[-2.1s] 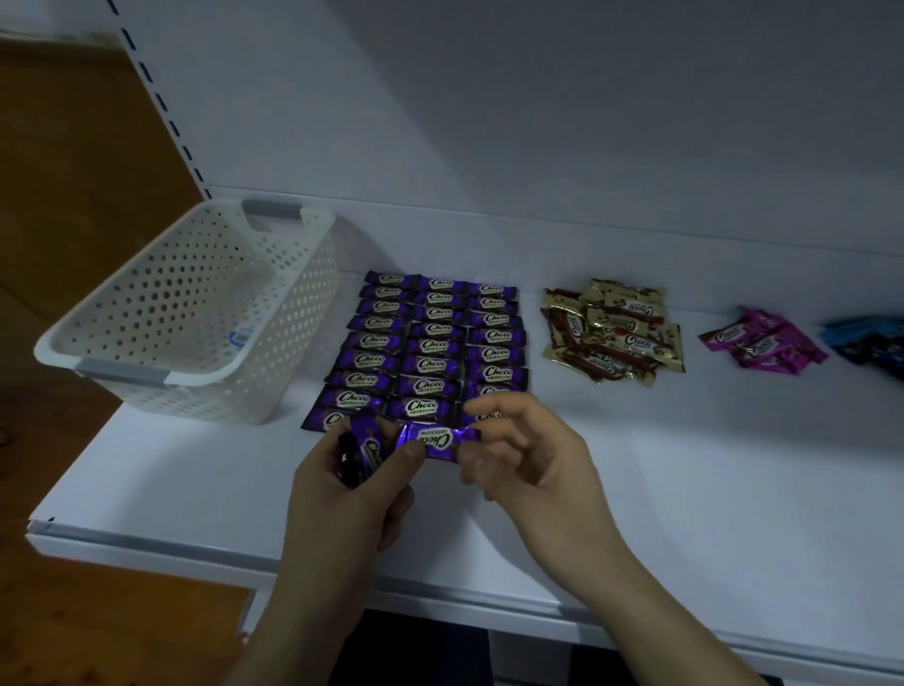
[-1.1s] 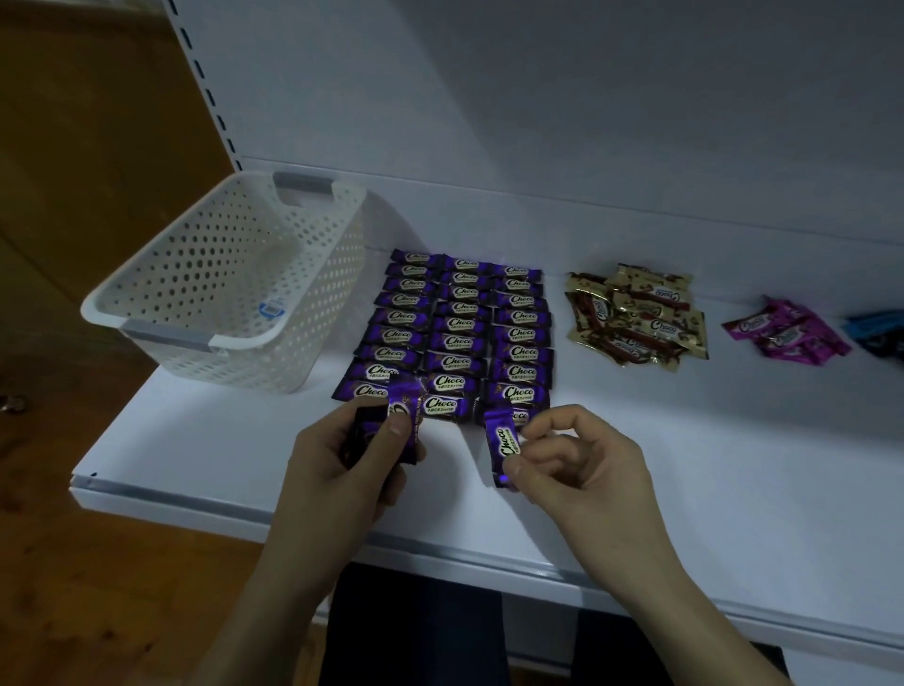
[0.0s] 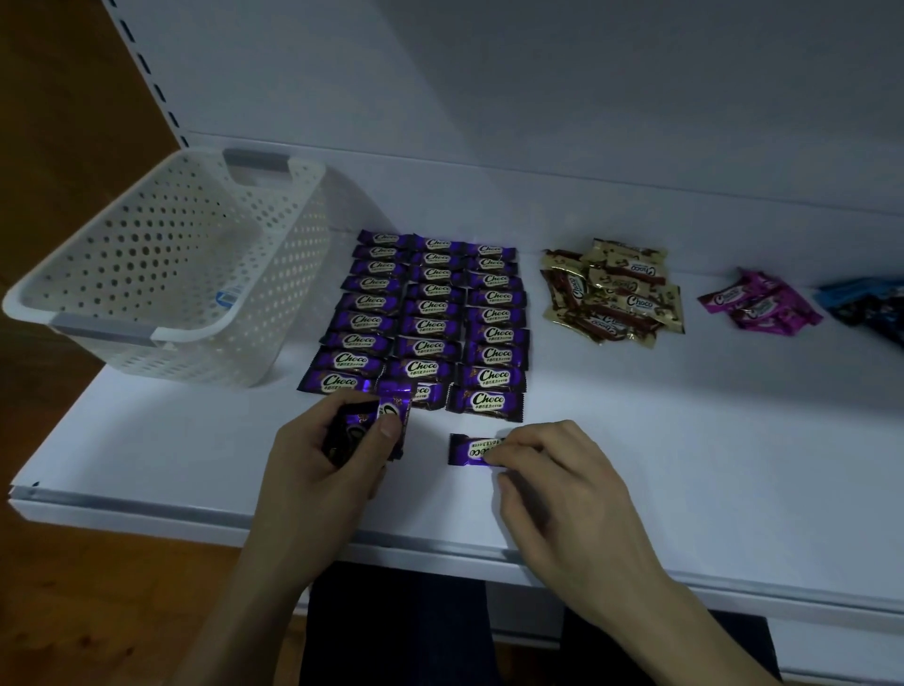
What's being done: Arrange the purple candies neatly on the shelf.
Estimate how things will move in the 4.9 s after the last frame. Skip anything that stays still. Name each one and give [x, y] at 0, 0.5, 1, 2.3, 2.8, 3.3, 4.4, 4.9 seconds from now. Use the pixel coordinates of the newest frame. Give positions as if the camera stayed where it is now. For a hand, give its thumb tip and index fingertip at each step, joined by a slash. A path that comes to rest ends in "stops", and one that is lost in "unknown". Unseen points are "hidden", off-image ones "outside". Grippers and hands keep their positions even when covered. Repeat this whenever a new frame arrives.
purple Choco candy: [482, 450] [484, 470] [478, 447] [506, 429] stops
purple Choco candy: hidden hidden hidden [384, 430] [382, 438] [379, 447] [396, 416] [404, 426]
purple Choco candy: hidden hidden hidden hidden hidden [287, 432] [286, 420] [305, 408]
bunch of purple candies: [370, 423] [368, 426] [366, 428] hidden hidden [239, 460] [210, 432] [196, 452]
right hand: [506, 473]/[492, 453] [491, 501]/[470, 476] [500, 487]/[481, 455] [404, 429]/[383, 426] unknown

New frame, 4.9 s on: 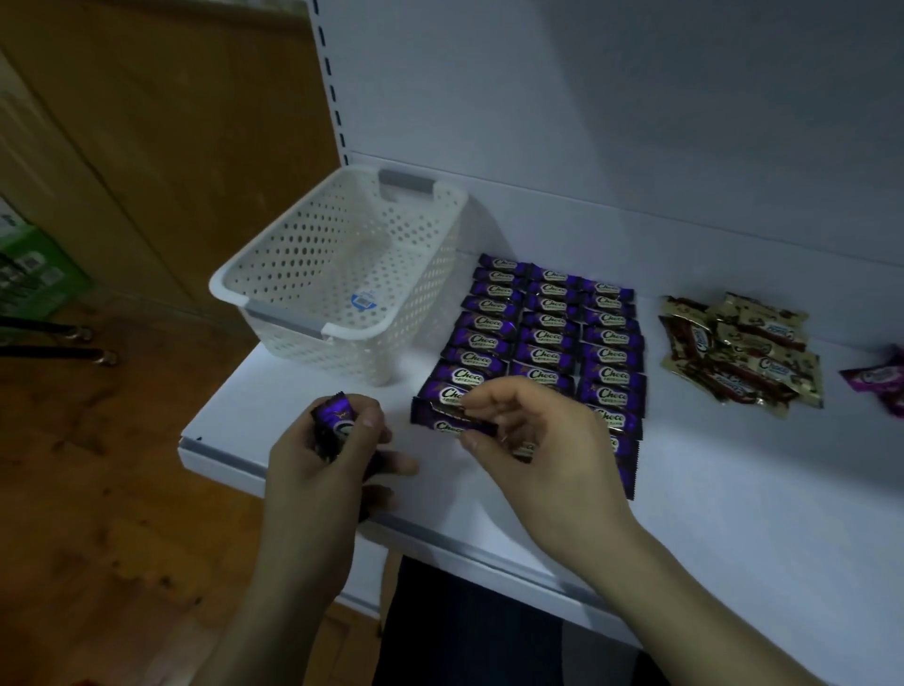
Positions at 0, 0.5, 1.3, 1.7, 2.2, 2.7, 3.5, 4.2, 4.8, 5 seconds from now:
purple Choco candy: [449, 419] [432, 446] [433, 416] stops
purple Choco candy: [339, 421] [325, 444] [366, 420] [398, 449] [421, 464] [422, 475] [412, 439] [427, 449] hidden hidden
purple Choco candy: hidden hidden hidden hidden hidden [331, 459] [349, 426] [519, 467] [492, 474] [493, 469]
purple Choco candy: hidden hidden hidden hidden hidden hidden hidden [350, 484] [425, 477] [440, 472]
bunch of purple candies: [340, 440] [323, 476] [310, 450] [325, 462] [293, 508] [301, 487] [295, 471] hidden hidden hidden
left hand: [369, 408]/[379, 411] [333, 448]/[347, 450] [344, 423]/[361, 402] [376, 447]/[370, 401] [338, 501]/[322, 447] [299, 444]/[327, 436] [312, 440]/[330, 416] [366, 439]/[403, 447] [454, 463]/[453, 443] [440, 448]/[443, 424]
right hand: [467, 437]/[458, 411] [480, 484]/[463, 465] [451, 439]/[442, 425] [404, 458]/[399, 414] [431, 482]/[417, 464] [403, 510]/[400, 485] [435, 464]/[416, 442] [506, 477]/[508, 441] [505, 492]/[499, 486] [508, 493]/[497, 480]

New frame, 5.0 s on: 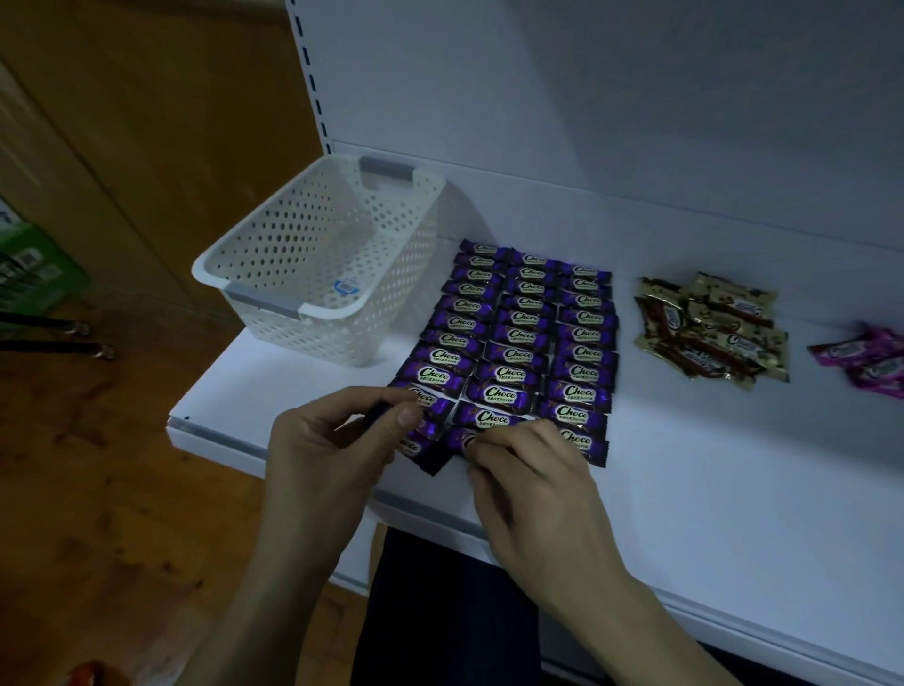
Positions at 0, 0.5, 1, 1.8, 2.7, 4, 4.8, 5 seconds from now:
purple Choco candy: hidden hidden [409, 424] hidden [387, 418] stops
purple Choco candy: [469, 443] [473, 443] [476, 444] [488, 451] [497, 454] stops
purple Choco candy: [410, 438] [497, 451] [596, 462] [549, 484] [543, 466] [559, 465] stops
left hand: [408, 415]/[414, 395] [473, 417]/[469, 415] [421, 434]/[409, 414] [463, 465]/[483, 442] [468, 471]/[490, 456] [476, 432]/[504, 388] [487, 450]/[510, 418] [488, 450]/[511, 421]
right hand: [481, 463]/[471, 451] [488, 471]/[505, 440] [581, 480]/[582, 448] [570, 504]/[551, 483] [562, 487]/[543, 473] [613, 345]/[603, 322] [604, 267]/[591, 291] [606, 266]/[598, 284]

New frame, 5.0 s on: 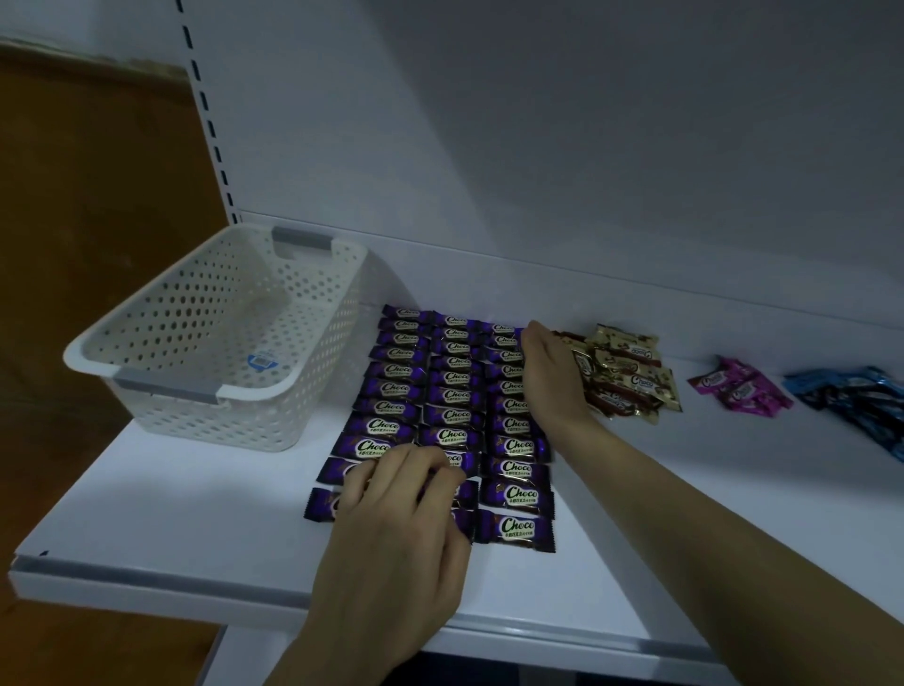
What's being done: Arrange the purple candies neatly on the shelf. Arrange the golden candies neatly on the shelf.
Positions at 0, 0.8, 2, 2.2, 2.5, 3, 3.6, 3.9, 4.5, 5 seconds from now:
pile of golden candies: [623, 372] [623, 372] [651, 374] [645, 371] [694, 379] [686, 391] [691, 399] [677, 401] [700, 399] [713, 374]
handful of golden candies: hidden hidden hidden hidden hidden [674, 360] [677, 348] [651, 342] [553, 314] [526, 307]
golden Choco candy: hidden hidden hidden hidden hidden hidden hidden hidden [609, 375] [588, 355]
golden Choco candy: hidden hidden hidden hidden hidden hidden hidden hidden [585, 299] [560, 292]
left hand: [444, 522]/[463, 486] [437, 516]/[452, 478] [653, 410]/[647, 328] [668, 418]/[660, 345] [718, 411]/[698, 354] [696, 360]/[682, 343] [696, 345]/[697, 350] [673, 350]/[668, 343] [573, 307]/[575, 303] [544, 300]/[552, 295]
right hand: [527, 323]/[521, 340] [545, 337]/[516, 350] [697, 361]/[695, 319] [714, 361]/[710, 319] [735, 359]/[725, 332] [750, 348]/[737, 330] [710, 352]/[711, 334] [690, 355]/[692, 327] [621, 372]/[603, 357] [597, 350]/[592, 348]

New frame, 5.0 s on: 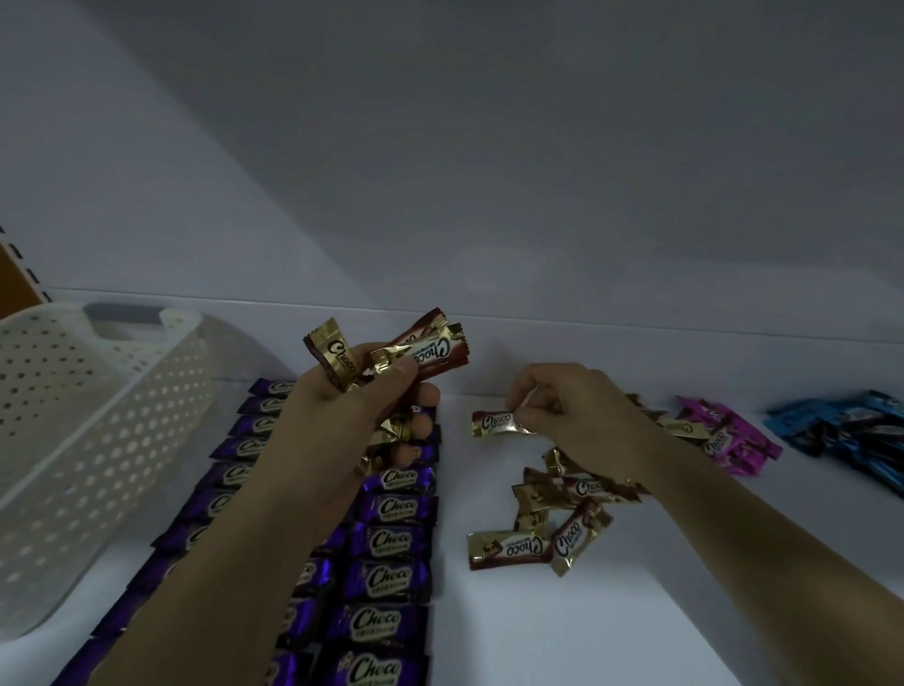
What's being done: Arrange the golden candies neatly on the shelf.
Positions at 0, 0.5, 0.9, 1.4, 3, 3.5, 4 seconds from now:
pile of golden candies: [600, 474] [600, 474] [600, 474] [600, 474] [600, 474] [644, 455] [702, 461]
handful of golden candies: [387, 376] [376, 383] [405, 397] [412, 404] [373, 381] [387, 389] [400, 399]
golden Choco candy: [501, 421] [486, 410] [489, 398] stops
golden Choco candy: [428, 352] [408, 355] [439, 376] [482, 376] [484, 417] stops
golden Choco candy: hidden hidden hidden hidden [399, 339] [421, 347] [441, 360]
left hand: [407, 365]/[424, 355] [396, 360]/[406, 365] [431, 387]/[449, 390] [426, 366]/[456, 385] [385, 341]/[396, 360] [408, 351]/[419, 371] [434, 361]/[442, 380]
right hand: [515, 412]/[506, 411] [504, 423]/[477, 416] [478, 355]/[472, 335] [506, 371]/[501, 353] [520, 431]/[491, 422] [494, 493]/[506, 490] [597, 461]/[590, 464]

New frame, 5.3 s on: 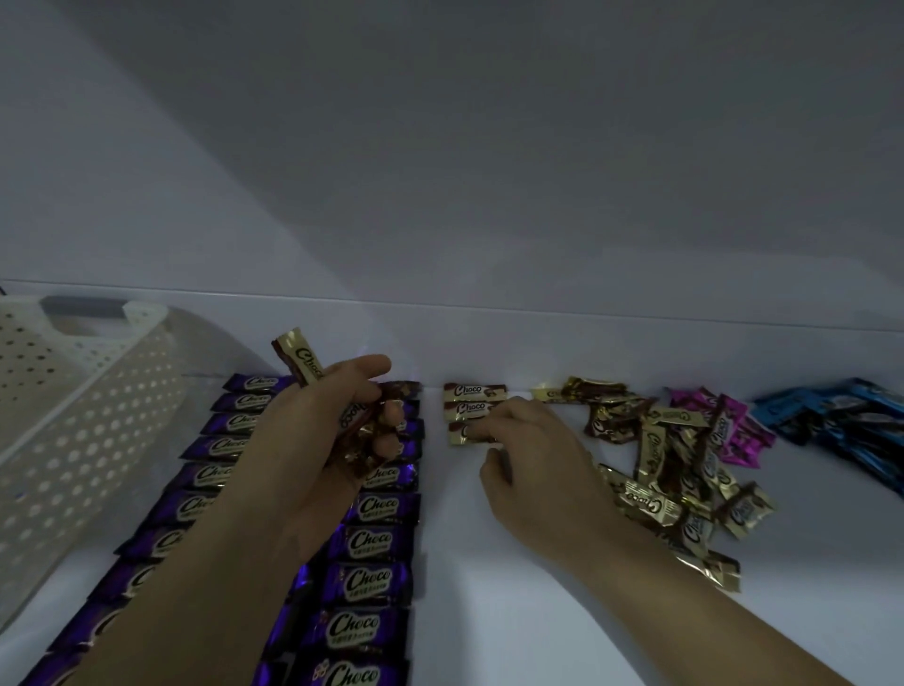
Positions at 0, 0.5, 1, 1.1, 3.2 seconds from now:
handful of golden candies: [353, 410] [386, 412] [361, 425] [362, 423] [390, 429]
golden Choco candy: hidden [445, 409] [492, 440] [485, 470] [478, 451]
left hand: [378, 392]/[391, 368] [428, 386]/[435, 398] [382, 418]/[384, 408] [397, 410]/[410, 401] [454, 364]/[435, 413]
right hand: [498, 456]/[465, 435] [473, 407]/[469, 383] [485, 455]/[472, 439] [469, 478]/[463, 469] [512, 467]/[489, 443]

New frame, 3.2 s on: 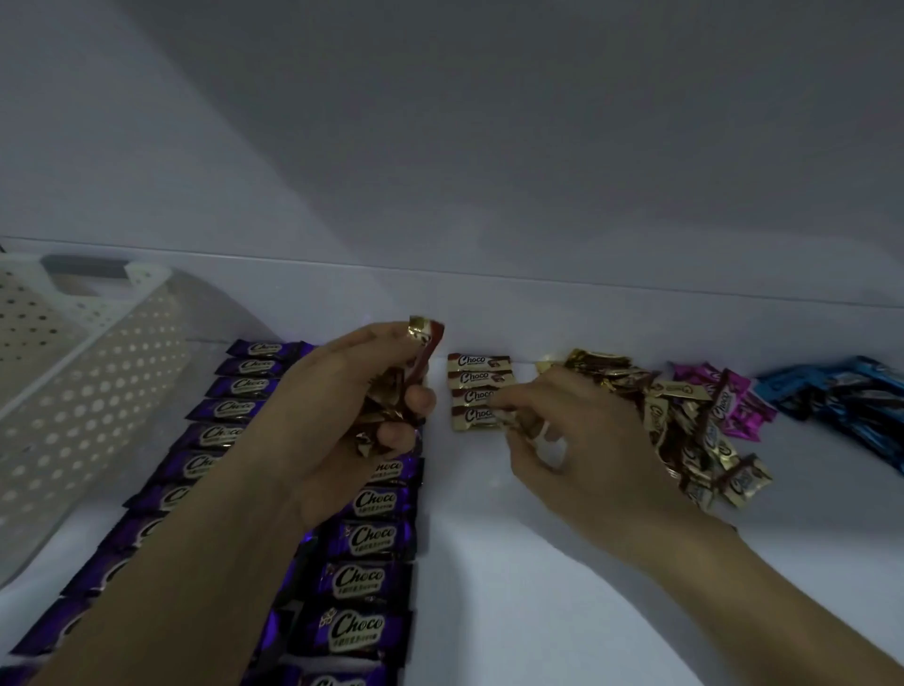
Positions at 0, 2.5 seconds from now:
golden Choco candy: [530, 430] [484, 437]
right hand: [514, 433]/[493, 408] [488, 502]/[483, 487]

